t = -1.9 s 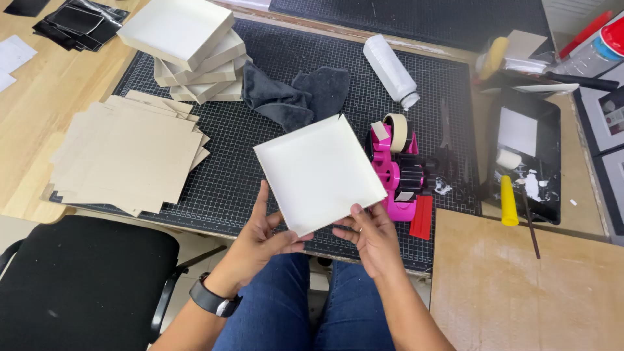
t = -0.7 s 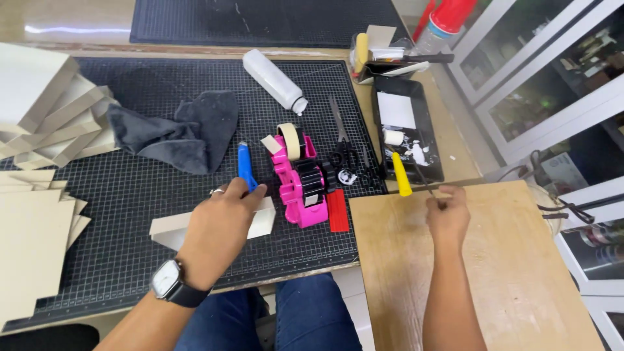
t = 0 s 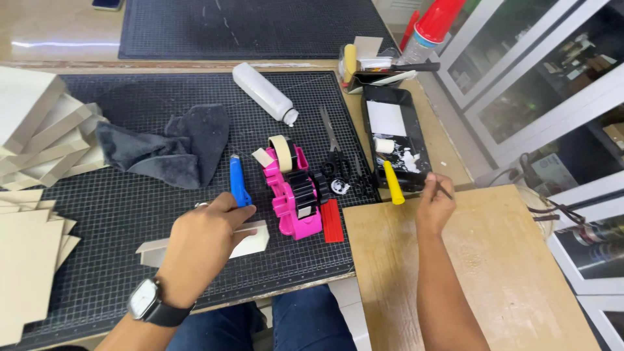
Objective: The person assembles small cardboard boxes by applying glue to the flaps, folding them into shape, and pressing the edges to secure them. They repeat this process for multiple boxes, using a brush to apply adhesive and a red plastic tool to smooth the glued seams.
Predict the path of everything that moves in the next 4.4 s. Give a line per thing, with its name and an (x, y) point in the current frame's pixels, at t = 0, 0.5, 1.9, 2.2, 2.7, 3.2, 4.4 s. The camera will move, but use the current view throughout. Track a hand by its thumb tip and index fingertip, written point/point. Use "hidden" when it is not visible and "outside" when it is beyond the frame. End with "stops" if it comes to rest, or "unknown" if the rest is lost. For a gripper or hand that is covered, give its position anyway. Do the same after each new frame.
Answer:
long thin glue brush: (434, 181) (450, 204) (338, 269) (341, 269) (350, 261) (452, 212) (397, 204)
left hand: (251, 234)/(251, 211) (259, 233)/(243, 231) (258, 234)/(244, 230) (258, 234)/(245, 228) (257, 231)/(246, 226) (256, 232)/(245, 229) (266, 242)/(255, 227)
right hand: (435, 177)/(430, 178) (451, 190)/(444, 190) (343, 258)/(332, 257) (348, 258)/(336, 257) (360, 253)/(348, 249) (452, 196)/(443, 194) (264, 246)/(259, 224)

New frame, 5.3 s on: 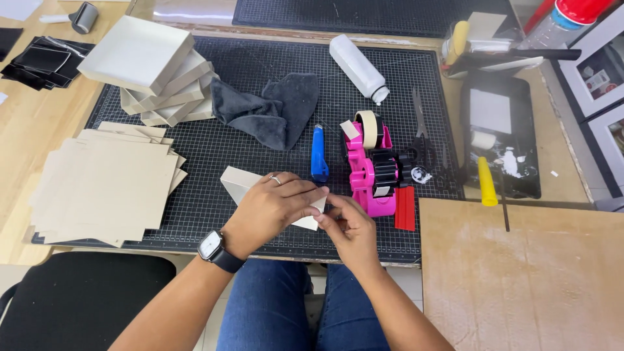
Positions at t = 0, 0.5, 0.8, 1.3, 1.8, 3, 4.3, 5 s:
right hand: (320, 215)/(326, 196) (320, 215)/(325, 197) (320, 215)/(325, 196) (320, 215)/(325, 197) (319, 215)/(325, 195) (318, 215)/(326, 197) (394, 141)/(391, 149) (380, 174)/(387, 174)

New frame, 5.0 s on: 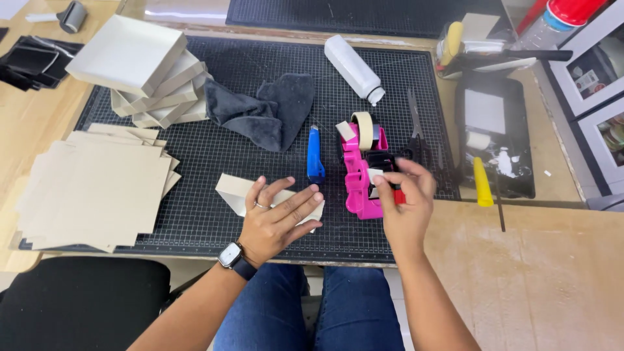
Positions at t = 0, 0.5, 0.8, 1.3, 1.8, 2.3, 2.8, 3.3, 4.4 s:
small strip of masking tape: (375, 176) (329, 205) (326, 208) (324, 209) (320, 210) (317, 210) (314, 211) hidden hidden
left hand: (320, 218)/(322, 195) (318, 220)/(320, 193) (318, 219)/(318, 192) (318, 219)/(321, 194) (318, 219)/(318, 200) (317, 220)/(316, 202) (317, 223)/(317, 203) (319, 223)/(323, 204) (319, 202)/(323, 182)
right hand: (377, 178)/(384, 178) (333, 202)/(335, 165) (328, 202)/(330, 164) (324, 204)/(327, 161) (326, 209)/(324, 170) (322, 208)/(323, 182) (321, 204)/(318, 202) (356, 214)/(361, 212) (389, 213)/(412, 204)

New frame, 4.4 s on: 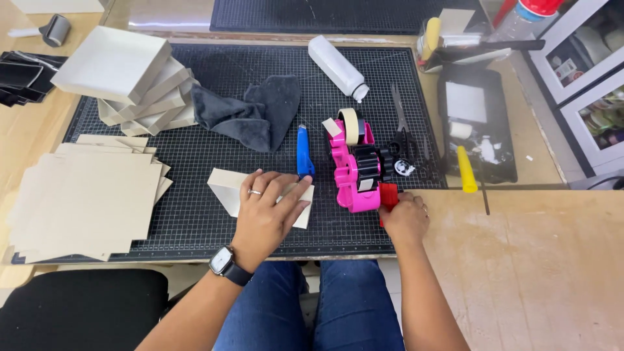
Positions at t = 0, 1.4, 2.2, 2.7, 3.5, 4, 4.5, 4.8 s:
shallow white cardboard box: (261, 196) (263, 195) (262, 198) (294, 212) (279, 198) (267, 199) (273, 221) (280, 192)
red plastic scraper: (388, 200) (329, 194) (390, 207) stops
left hand: (308, 199)/(310, 179) (309, 195)/(311, 172) (275, 194)/(289, 168) (287, 193)/(295, 179) (290, 196)/(300, 182) (291, 197)/(298, 190) (273, 185)/(266, 146) (289, 164)/(261, 123)
right hand: (380, 208)/(402, 197) (325, 198)/(329, 189) (383, 213)/(405, 200) (303, 219)/(324, 175) (337, 225)/(349, 201) (316, 234)/(332, 187) (254, 273)/(257, 240) (301, 236)/(296, 232)

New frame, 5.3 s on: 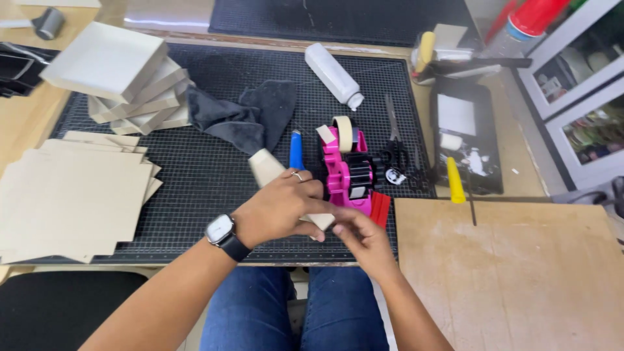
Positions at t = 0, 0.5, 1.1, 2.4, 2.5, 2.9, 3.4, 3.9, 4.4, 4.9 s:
shallow white cardboard box: (291, 190) (258, 200) stops
long thin glue brush: (470, 194) (472, 195) (508, 182) (388, 249) (382, 249) (388, 251) (387, 227) (388, 234) (388, 232) (517, 197)
left hand: (325, 243)/(334, 212) (308, 222)/(312, 194) (313, 221)/(310, 197) (312, 223)/(311, 195) stops
right hand: (334, 227)/(332, 215) (460, 205)/(473, 200) (506, 175)/(500, 174) (374, 239)/(365, 230) (368, 240)/(358, 231) (374, 241)/(364, 236) (375, 219)/(366, 212) (377, 227)/(366, 221) (378, 227)/(367, 219) (506, 184)/(504, 185)

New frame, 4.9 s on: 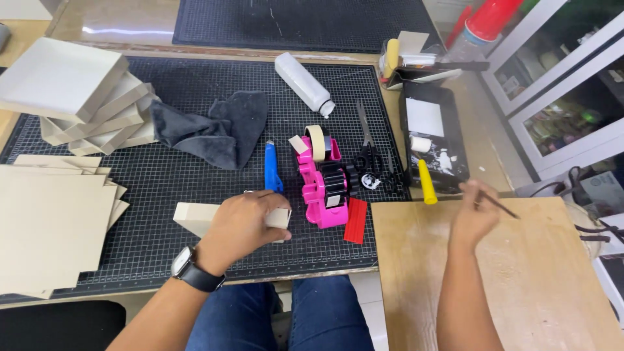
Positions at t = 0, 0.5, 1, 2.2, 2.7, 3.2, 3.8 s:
shallow white cardboard box: (232, 219) (236, 216) (244, 212) (236, 195) stops
long thin glue brush: (483, 195) (443, 202) stops
left hand: (284, 238)/(285, 208) (286, 247)/(288, 217) (276, 258)/(293, 218) (255, 237)/(262, 212) (256, 239)/(266, 215) stops
right hand: (473, 182)/(471, 183) (500, 213)/(514, 211) (282, 249)/(280, 237) (262, 230)/(256, 232) (258, 230)/(254, 231) (259, 231)/(257, 236) (258, 230)/(257, 237)

